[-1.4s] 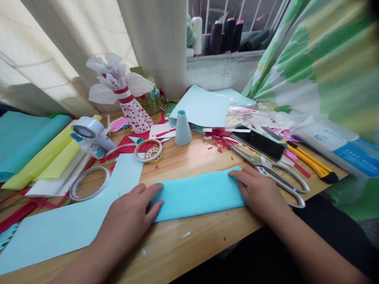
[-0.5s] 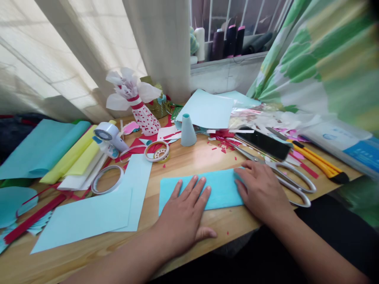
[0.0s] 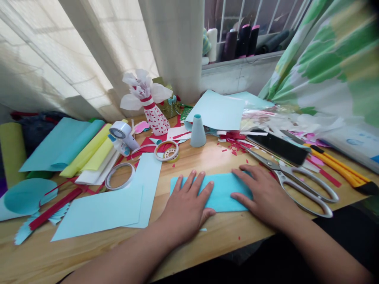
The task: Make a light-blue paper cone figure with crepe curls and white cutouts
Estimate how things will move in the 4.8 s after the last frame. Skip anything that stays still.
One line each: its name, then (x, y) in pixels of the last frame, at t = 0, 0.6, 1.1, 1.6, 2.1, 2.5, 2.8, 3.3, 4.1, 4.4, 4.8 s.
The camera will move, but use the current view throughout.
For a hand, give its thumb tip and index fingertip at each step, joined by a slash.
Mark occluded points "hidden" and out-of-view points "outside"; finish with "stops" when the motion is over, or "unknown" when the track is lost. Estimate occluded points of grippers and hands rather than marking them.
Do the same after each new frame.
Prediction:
folded blue crepe paper: (216, 192) (216, 192) (216, 192) (216, 192) (216, 192) (216, 192) (216, 192) (217, 200) stops
large silver scissors: (284, 172) (284, 172) (284, 172) (284, 172) (284, 172) (284, 172) (284, 172) (284, 170) (285, 211) (285, 238) outside
left hand: (216, 212)/(214, 185) (217, 210)/(215, 186) (217, 213)/(216, 188) (222, 224)/(215, 188) (225, 245)/(213, 187) (228, 247)/(212, 185) (223, 247)/(219, 196) (204, 217)/(215, 213) (210, 222)/(214, 208) (211, 223)/(214, 211) (212, 226)/(215, 211)
right hand: (235, 190)/(234, 171) (249, 177)/(254, 182) (248, 178)/(252, 181) (247, 176)/(247, 170) (216, 255)/(213, 190) (232, 270)/(229, 203) (254, 265)/(248, 204) (300, 187)/(291, 173) unknown

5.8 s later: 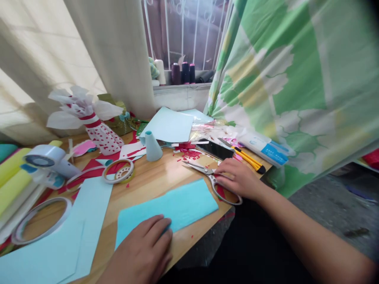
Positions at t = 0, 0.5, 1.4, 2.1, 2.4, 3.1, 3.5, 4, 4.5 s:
folded blue crepe paper: (169, 211) (171, 226) (170, 194) (176, 219) (175, 205) (174, 196) (178, 194) (179, 197) (160, 204)
left hand: (167, 248)/(174, 238) (169, 255)/(176, 244) (155, 193)/(157, 199) (151, 188)/(155, 184) (173, 216)/(172, 198) (162, 198)/(157, 212) (162, 205)/(154, 222) (165, 209)/(156, 187) (151, 200)/(144, 203)
right hand: (216, 183)/(213, 180) (200, 243)/(189, 238) (173, 188)/(172, 191) (188, 185)/(180, 191) (189, 182)/(181, 186) (194, 180)/(187, 170) (186, 182)/(182, 169) (184, 191)/(181, 190) (175, 213)/(169, 202)

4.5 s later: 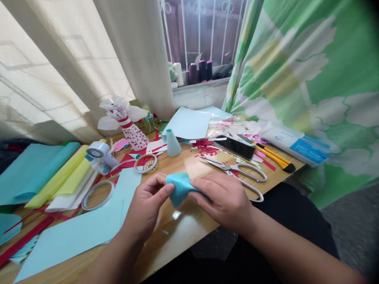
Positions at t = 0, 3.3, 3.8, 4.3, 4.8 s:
folded blue crepe paper: (181, 188) (190, 215) stops
large silver scissors: (232, 170) hidden (242, 270) stops
left hand: (174, 184)/(168, 187) (185, 253)/(187, 260) (185, 259)/(190, 263) stops

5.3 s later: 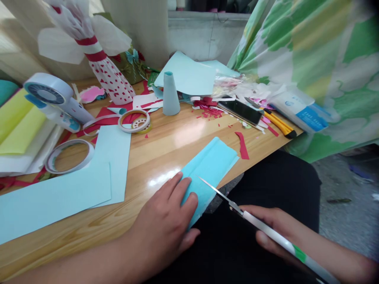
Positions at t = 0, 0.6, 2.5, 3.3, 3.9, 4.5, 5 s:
folded blue crepe paper: (198, 178) (199, 180) (205, 184) (204, 183) (187, 190) (165, 176) (164, 175)
large silver scissors: (248, 216) (245, 215) hidden (228, 207) (231, 193) (242, 128) (243, 125)
left hand: (197, 227)/(194, 202) (197, 227)/(194, 203) (187, 228)/(194, 229) (190, 222)/(194, 227) (174, 212)/(183, 213) (159, 162)/(156, 154) (163, 160)/(159, 159)
right hand: (255, 236)/(234, 225) (267, 236)/(236, 225) unknown

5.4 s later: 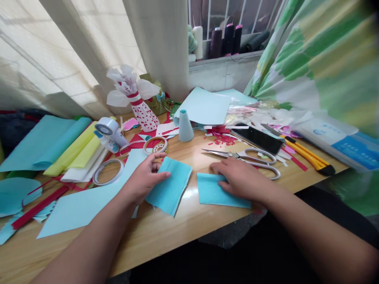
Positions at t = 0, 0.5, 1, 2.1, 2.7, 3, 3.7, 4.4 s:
folded blue crepe paper: (169, 185) (171, 174) (179, 166) (185, 173) (189, 167) (191, 164) (190, 162) (192, 169)
blue crepe paper piece: (220, 191) (207, 168) (170, 172) hidden hidden hidden hidden hidden
left hand: (173, 172)/(168, 156) (166, 167)/(166, 169) (175, 175)/(171, 173) (169, 174)/(160, 167) (176, 178)/(175, 178) (178, 178)/(171, 183) (178, 174)/(171, 184) (179, 184)/(185, 180)
right hand: (222, 181)/(213, 173) (204, 167)/(206, 165) (176, 189)/(172, 183) (196, 169)/(195, 150) (193, 175)/(193, 171) (195, 168)/(196, 168) (190, 175)/(187, 170) (192, 179)/(190, 175)

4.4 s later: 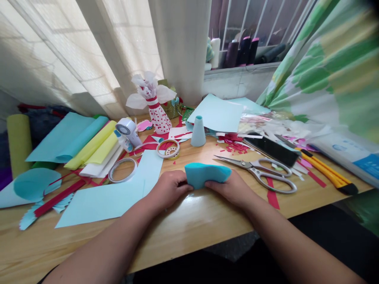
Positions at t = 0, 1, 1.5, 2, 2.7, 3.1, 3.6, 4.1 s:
folded blue crepe paper: (206, 174) (202, 170) (199, 177) (203, 190) (208, 197) (214, 187) (209, 187) (214, 192)
left hand: (192, 188)/(198, 184) (196, 184)/(190, 186) (185, 170)/(185, 180) (187, 186)/(194, 188) (189, 191)/(194, 186) (185, 186)/(187, 187) (187, 188)/(189, 176) (192, 207)/(206, 203)
right hand: (206, 185)/(203, 180) (210, 177)/(209, 182) (208, 185)/(206, 190) (213, 183)/(212, 184) (225, 189)/(217, 188) (239, 177)/(239, 176) (230, 175)/(232, 177) (233, 191)/(228, 196)

